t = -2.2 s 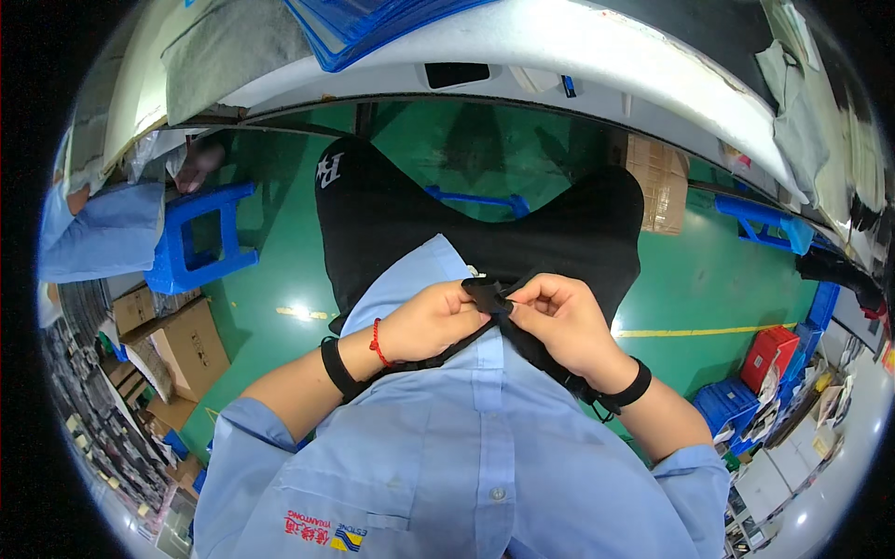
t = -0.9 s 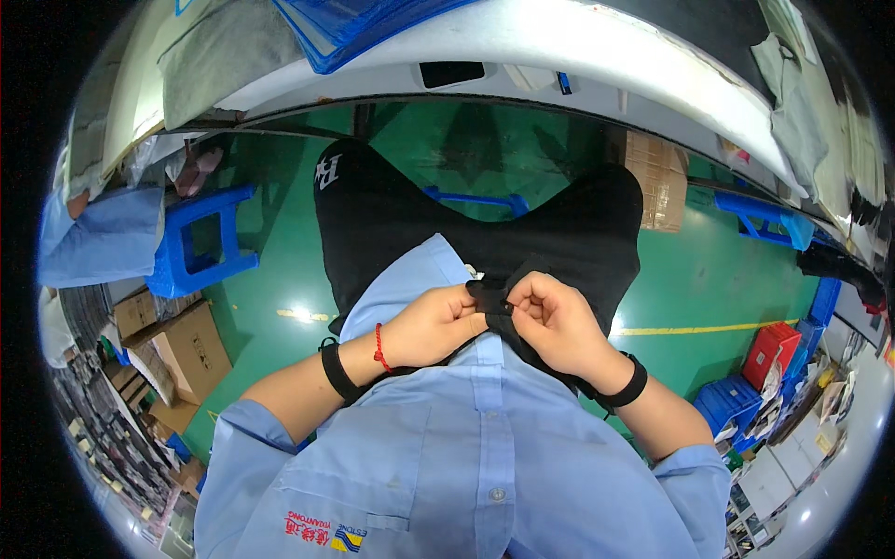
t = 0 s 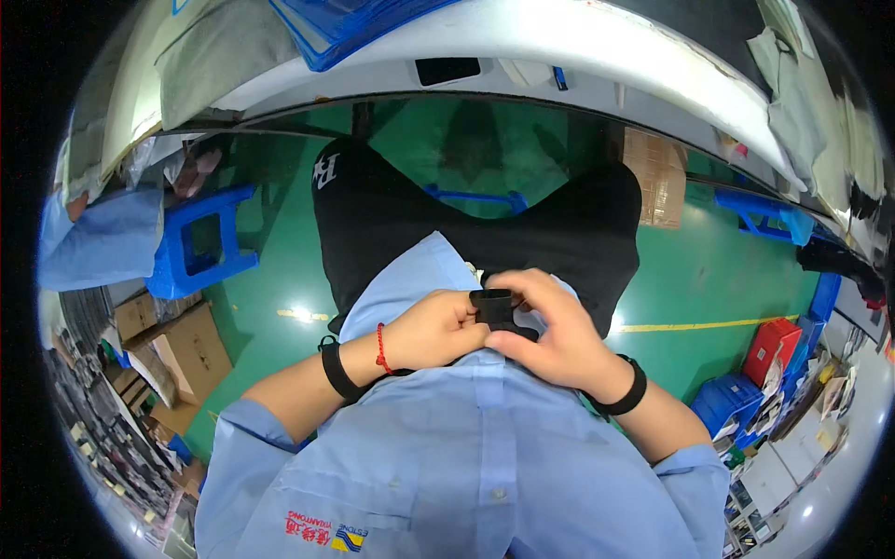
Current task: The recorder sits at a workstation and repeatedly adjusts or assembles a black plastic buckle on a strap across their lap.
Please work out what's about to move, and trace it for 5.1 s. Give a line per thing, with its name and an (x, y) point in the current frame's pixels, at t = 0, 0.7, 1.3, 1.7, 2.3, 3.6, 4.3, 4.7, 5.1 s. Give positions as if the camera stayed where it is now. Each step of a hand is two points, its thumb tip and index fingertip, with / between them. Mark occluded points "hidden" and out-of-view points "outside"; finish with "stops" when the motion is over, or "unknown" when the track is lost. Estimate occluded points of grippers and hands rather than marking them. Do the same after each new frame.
black strap with plastic buckle: (494, 309) (495, 290) (493, 304) (493, 299) (487, 301) (486, 307) stops
left hand: (485, 332)/(490, 335) (492, 323)/(487, 330) (481, 317)/(497, 305) (484, 306)/(496, 298) (486, 303)/(494, 286) (494, 319)/(497, 314) (486, 306)/(487, 308) (484, 301)/(486, 306) (479, 296)/(484, 298)
right hand: (507, 319)/(508, 302) (501, 304)/(505, 288) (511, 344)/(520, 318) (514, 344)/(521, 316) (513, 338)/(509, 322) (527, 329)/(532, 315) (544, 359)/(560, 347) (554, 347)/(566, 342) (553, 357)/(565, 350)

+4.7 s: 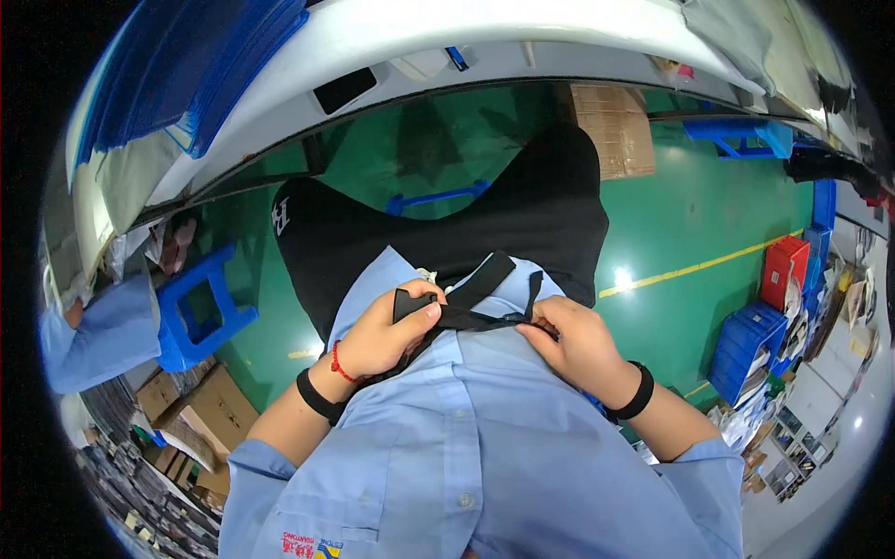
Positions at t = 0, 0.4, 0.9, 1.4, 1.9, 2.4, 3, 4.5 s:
black strap with plastic buckle: (445, 312) (442, 311) (422, 312) (416, 316) (462, 335) (437, 306) (500, 264) (417, 297)
left hand: (438, 306)/(446, 309) (430, 302)/(441, 301) (418, 297)/(431, 299) (384, 295)/(400, 296) (395, 302)/(405, 288) (390, 284)/(412, 284) (360, 286)/(414, 331) (396, 288)/(404, 322)
right hand: (528, 333)/(540, 325) (532, 342)/(544, 332) (561, 417)/(552, 402) (586, 439)/(581, 445) (637, 369)/(612, 391) (520, 367)/(521, 352) (521, 287)/(521, 302) (503, 308)/(524, 316)

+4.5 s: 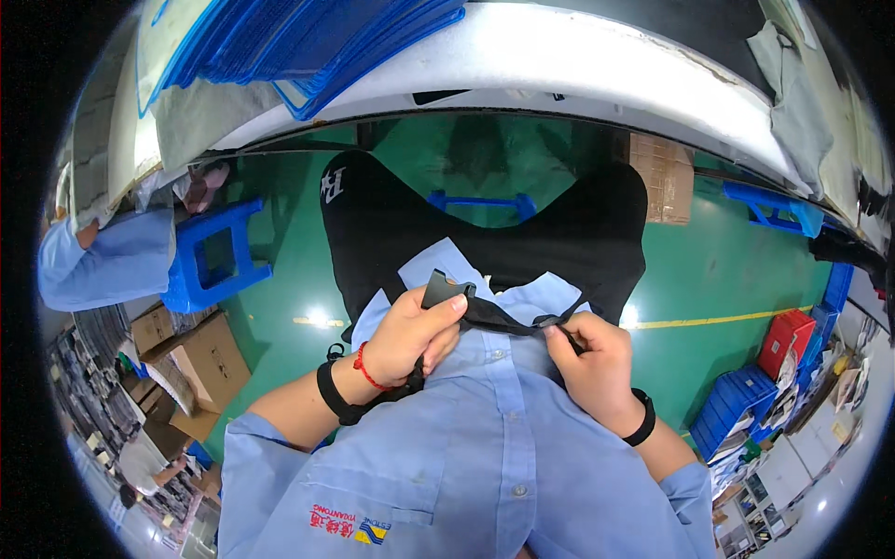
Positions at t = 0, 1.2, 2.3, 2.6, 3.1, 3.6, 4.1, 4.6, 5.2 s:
black strap with plastic buckle: (473, 305) (514, 352) (519, 329) (507, 324) (498, 318) (497, 320) (492, 322) stops
left hand: (457, 293)/(457, 326) (500, 361)/(498, 342) (510, 373)/(530, 330) (502, 366)/(520, 328) (502, 352)/(516, 319) (500, 343)/(515, 316) (487, 319)/(491, 324) (481, 314)/(472, 330) (473, 313)/(469, 311)
right hand: (548, 331)/(564, 342) (531, 355)/(546, 378) (524, 346)/(530, 372) (524, 352)/(527, 356) (525, 366)/(522, 352) (513, 361)/(522, 334) (513, 354)/(529, 334) (515, 345)/(517, 335) (511, 345)/(516, 337)

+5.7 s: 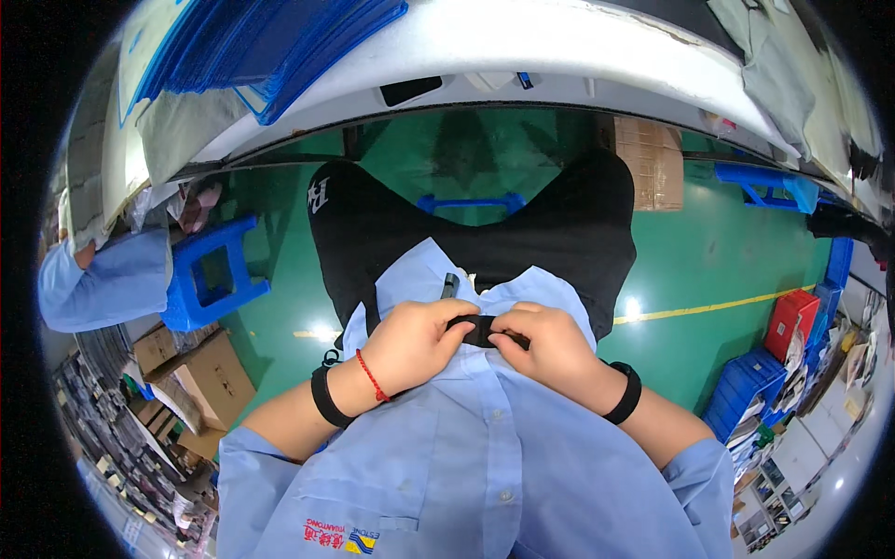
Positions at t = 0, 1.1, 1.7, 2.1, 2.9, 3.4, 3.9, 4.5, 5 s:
left hand: (469, 330)/(474, 311) (465, 330)/(457, 327) (475, 333)/(468, 323) (468, 334)/(467, 328) (476, 337)/(474, 322) (479, 338)/(478, 334) (468, 343)/(467, 341) (476, 344)/(475, 336) (474, 342)/(476, 336)

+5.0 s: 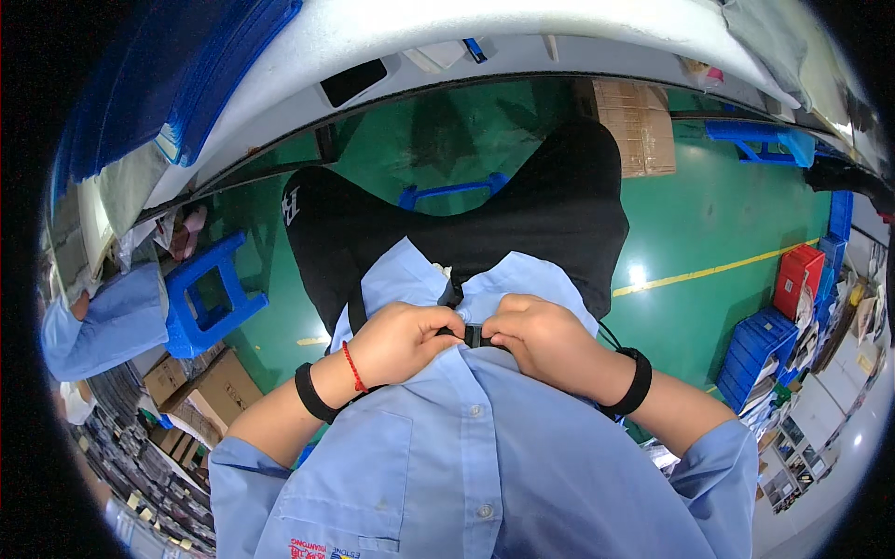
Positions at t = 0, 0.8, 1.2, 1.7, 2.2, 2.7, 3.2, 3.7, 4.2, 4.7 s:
black strap with plastic buckle: (473, 335) (470, 323) (470, 329) (459, 339) (444, 328) (439, 335) (440, 330) (450, 326) (471, 322) (460, 317)
left hand: (458, 343)/(460, 335) (447, 320)/(440, 315) (443, 324)/(437, 313) (438, 332)/(447, 297) (411, 307)/(418, 311) (406, 322)/(405, 322) (409, 309)/(412, 315) (436, 337)/(440, 294) (440, 325)/(444, 300) (462, 327)/(458, 334)
right hand: (499, 342)/(493, 341) (497, 330)/(502, 307) (505, 342)/(511, 332) (526, 363)/(523, 360) (526, 340)/(534, 338) (516, 370)/(518, 352) (521, 350)/(516, 341) (513, 347)/(511, 337) (488, 334)/(489, 326) (479, 339)/(488, 333)

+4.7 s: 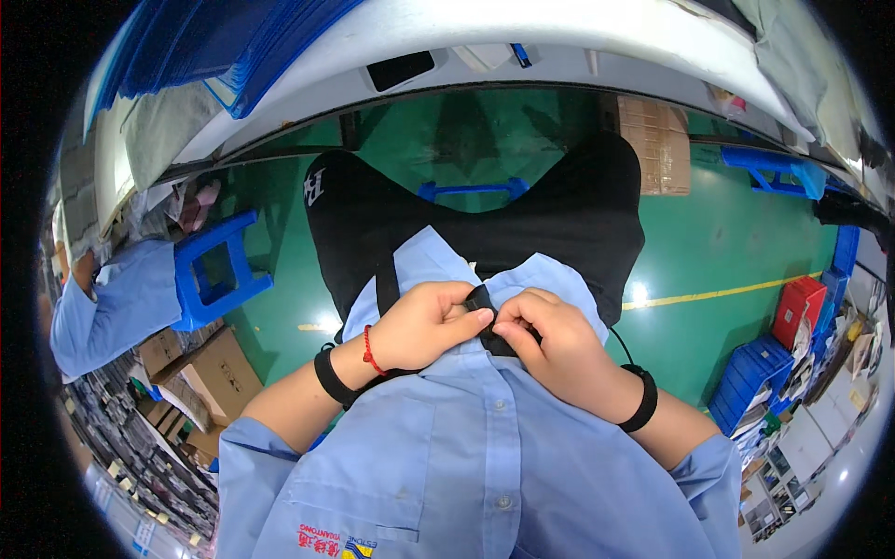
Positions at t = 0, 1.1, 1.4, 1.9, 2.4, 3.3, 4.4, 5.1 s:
black strap with plastic buckle: (484, 310) (485, 308) (484, 306) (478, 301) (480, 309) (492, 301) (499, 304) (497, 335)
left hand: (484, 320)/(478, 328) (470, 309)/(448, 329) (468, 304)/(445, 326) (465, 300)/(444, 325) (468, 298)/(456, 320) (490, 322)/(489, 321) (488, 322)/(483, 338) (486, 327)/(481, 350)
right hand: (503, 332)/(512, 328) (531, 332)/(528, 319) (529, 330)/(527, 316) (514, 325)/(510, 305) (511, 331)/(513, 325) (503, 313)/(508, 316) (511, 312)/(502, 323) (498, 331)/(487, 316)

